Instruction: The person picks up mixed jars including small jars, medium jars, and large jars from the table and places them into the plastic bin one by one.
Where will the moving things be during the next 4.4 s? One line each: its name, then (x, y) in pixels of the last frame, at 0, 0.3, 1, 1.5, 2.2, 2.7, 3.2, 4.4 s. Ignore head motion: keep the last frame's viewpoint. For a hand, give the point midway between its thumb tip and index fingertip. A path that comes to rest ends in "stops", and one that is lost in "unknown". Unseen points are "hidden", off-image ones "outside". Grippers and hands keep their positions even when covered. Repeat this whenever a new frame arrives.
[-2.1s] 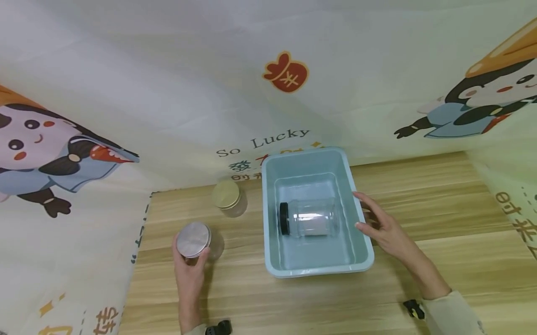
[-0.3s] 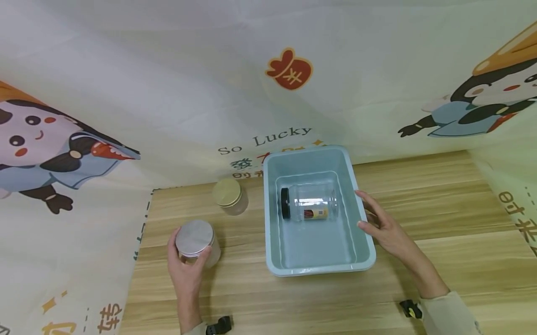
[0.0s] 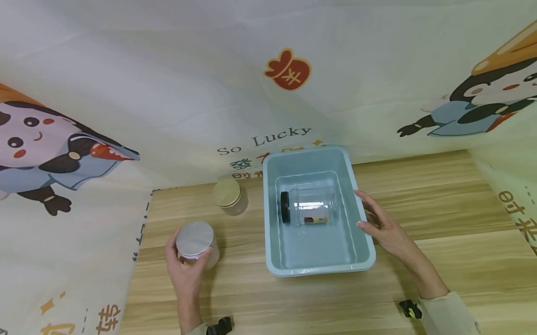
clear jar with silver lid: (197, 244) (200, 244) (202, 245) (205, 245) (207, 244) (208, 243) (212, 243) (224, 240)
left hand: (195, 234) (197, 234) (200, 235) (204, 233) (207, 233) (207, 233) (211, 233) (225, 232)

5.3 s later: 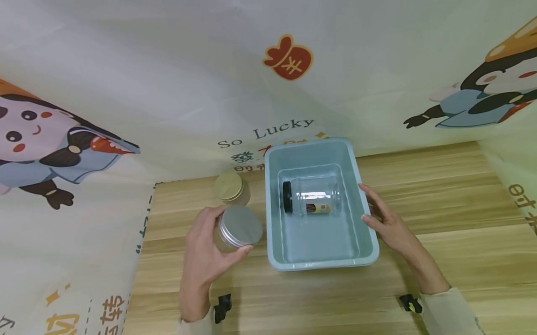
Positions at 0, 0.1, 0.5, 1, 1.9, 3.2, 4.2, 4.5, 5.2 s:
clear jar with silver lid: (237, 229) (238, 229) (245, 225) (254, 221) (275, 214) (306, 210) (314, 215) stops
left hand: (237, 222) (238, 222) (245, 218) (254, 215) (276, 210) (305, 208) (315, 212) stops

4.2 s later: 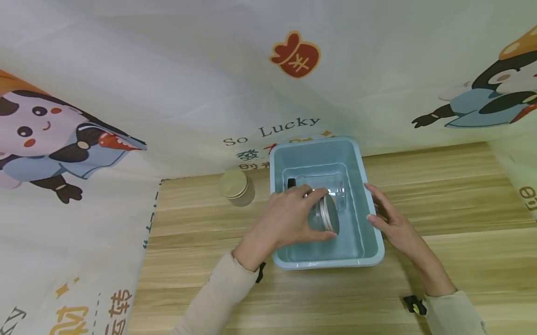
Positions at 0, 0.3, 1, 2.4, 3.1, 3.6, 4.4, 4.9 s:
clear jar with silver lid: (319, 214) (317, 214) (316, 216) (329, 234) stops
left hand: (320, 211) (318, 211) (319, 215) (320, 215) (317, 212) (312, 205) (305, 201) (295, 195)

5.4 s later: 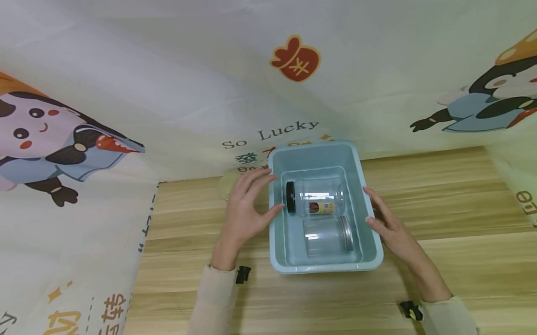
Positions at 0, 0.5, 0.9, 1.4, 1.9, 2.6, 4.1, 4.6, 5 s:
left hand: (274, 189) (264, 188) (255, 184) (242, 183) (235, 182) (232, 183) (228, 184) stops

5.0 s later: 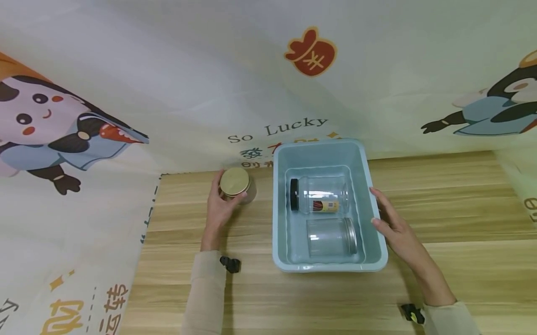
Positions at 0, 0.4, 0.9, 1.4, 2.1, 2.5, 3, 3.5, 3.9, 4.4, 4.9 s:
left hand: (231, 180) (231, 181) (228, 180) (228, 180) (230, 183) (233, 185) (238, 188) (240, 190) (243, 190) stops

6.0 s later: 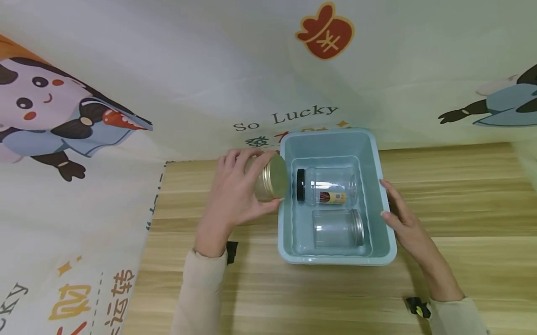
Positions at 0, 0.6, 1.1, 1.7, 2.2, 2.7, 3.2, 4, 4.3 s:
clear jar with gold lid: (268, 178) (282, 176) (301, 179) (319, 183) (324, 185) (329, 189) (333, 190) (336, 199) (336, 199)
left hand: (270, 176) (286, 176) (303, 179) (320, 183) (325, 185) (329, 189) (333, 192) (339, 191) (337, 191)

